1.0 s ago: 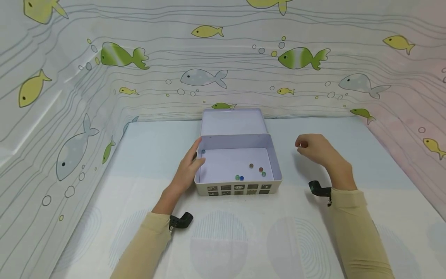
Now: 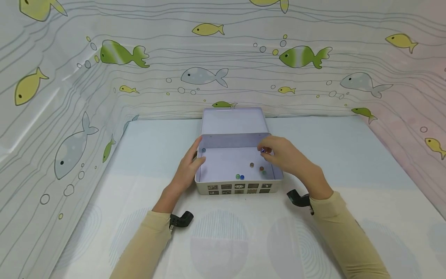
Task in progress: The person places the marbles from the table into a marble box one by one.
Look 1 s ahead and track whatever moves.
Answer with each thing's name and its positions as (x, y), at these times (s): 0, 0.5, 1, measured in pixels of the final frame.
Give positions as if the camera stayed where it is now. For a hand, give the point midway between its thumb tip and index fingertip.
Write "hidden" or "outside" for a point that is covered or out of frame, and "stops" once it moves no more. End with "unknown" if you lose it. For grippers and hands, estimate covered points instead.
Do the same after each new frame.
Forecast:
dark glass marble: (264, 150) (248, 164) (249, 166)
right hand: (257, 154) (241, 167) (245, 171)

